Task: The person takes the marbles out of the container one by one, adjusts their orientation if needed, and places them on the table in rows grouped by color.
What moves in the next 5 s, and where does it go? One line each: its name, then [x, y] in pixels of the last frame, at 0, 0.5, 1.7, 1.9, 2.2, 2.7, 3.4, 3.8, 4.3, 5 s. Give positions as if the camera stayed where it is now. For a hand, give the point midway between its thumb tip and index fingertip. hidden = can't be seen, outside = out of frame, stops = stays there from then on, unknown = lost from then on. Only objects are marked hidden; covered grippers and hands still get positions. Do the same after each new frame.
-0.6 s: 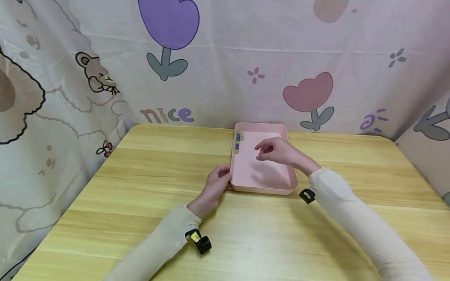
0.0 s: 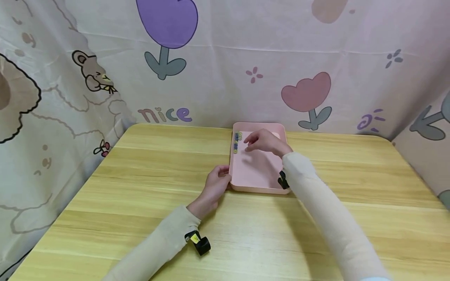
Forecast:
yellow glass marble: [235, 151] [235, 151] [236, 153] [236, 150] [237, 145] [238, 135] [248, 128] [251, 131] [255, 135] [257, 150]
right hand: [241, 147] [235, 150] [232, 152] [233, 150] [235, 146] [234, 135] [245, 128] [246, 132] [252, 136] [253, 152]

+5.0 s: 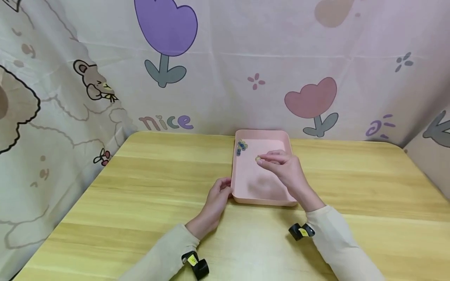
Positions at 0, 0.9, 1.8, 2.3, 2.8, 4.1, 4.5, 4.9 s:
yellow glass marble: [258, 159] [245, 193] [235, 223] stops
right hand: [255, 160] [242, 196] [230, 226] [230, 223] [230, 223] [240, 235] [233, 230] [240, 197]

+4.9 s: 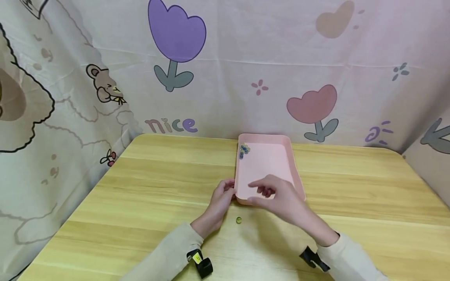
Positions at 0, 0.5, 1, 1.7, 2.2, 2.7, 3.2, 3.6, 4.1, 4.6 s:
yellow glass marble: [249, 149] [249, 149] [249, 149] [249, 149] [249, 149] [249, 148] [249, 148] [249, 148] [248, 146] [250, 134]
right hand: [244, 196] [258, 168] [265, 156] [256, 142] [248, 142] [245, 145] [245, 148] [245, 149] [245, 147] [247, 135]

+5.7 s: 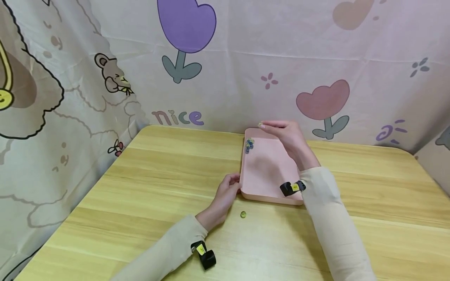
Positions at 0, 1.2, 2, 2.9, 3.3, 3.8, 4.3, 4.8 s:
yellow glass marble: [260, 125] [261, 143] [259, 161] [269, 179] [268, 189] [262, 204] [260, 214] [259, 217]
right hand: [257, 125] [260, 144] [257, 162] [266, 182] [265, 191] [260, 206] [257, 216] [255, 218]

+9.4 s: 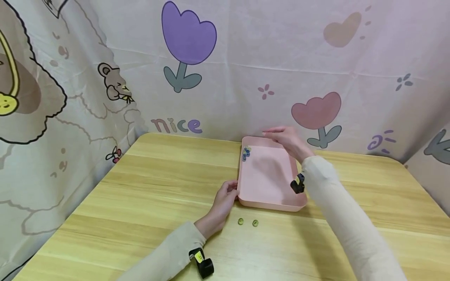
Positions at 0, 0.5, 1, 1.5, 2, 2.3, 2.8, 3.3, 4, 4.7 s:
yellow glass marble: [245, 148] [245, 148] [245, 150] [245, 150] [245, 151] [244, 150] [246, 146] [250, 145] [262, 137] [266, 149]
right hand: [261, 134] [247, 143] [242, 151] [241, 152] [241, 154] [241, 153] [246, 146] [249, 145] [260, 137] [265, 149]

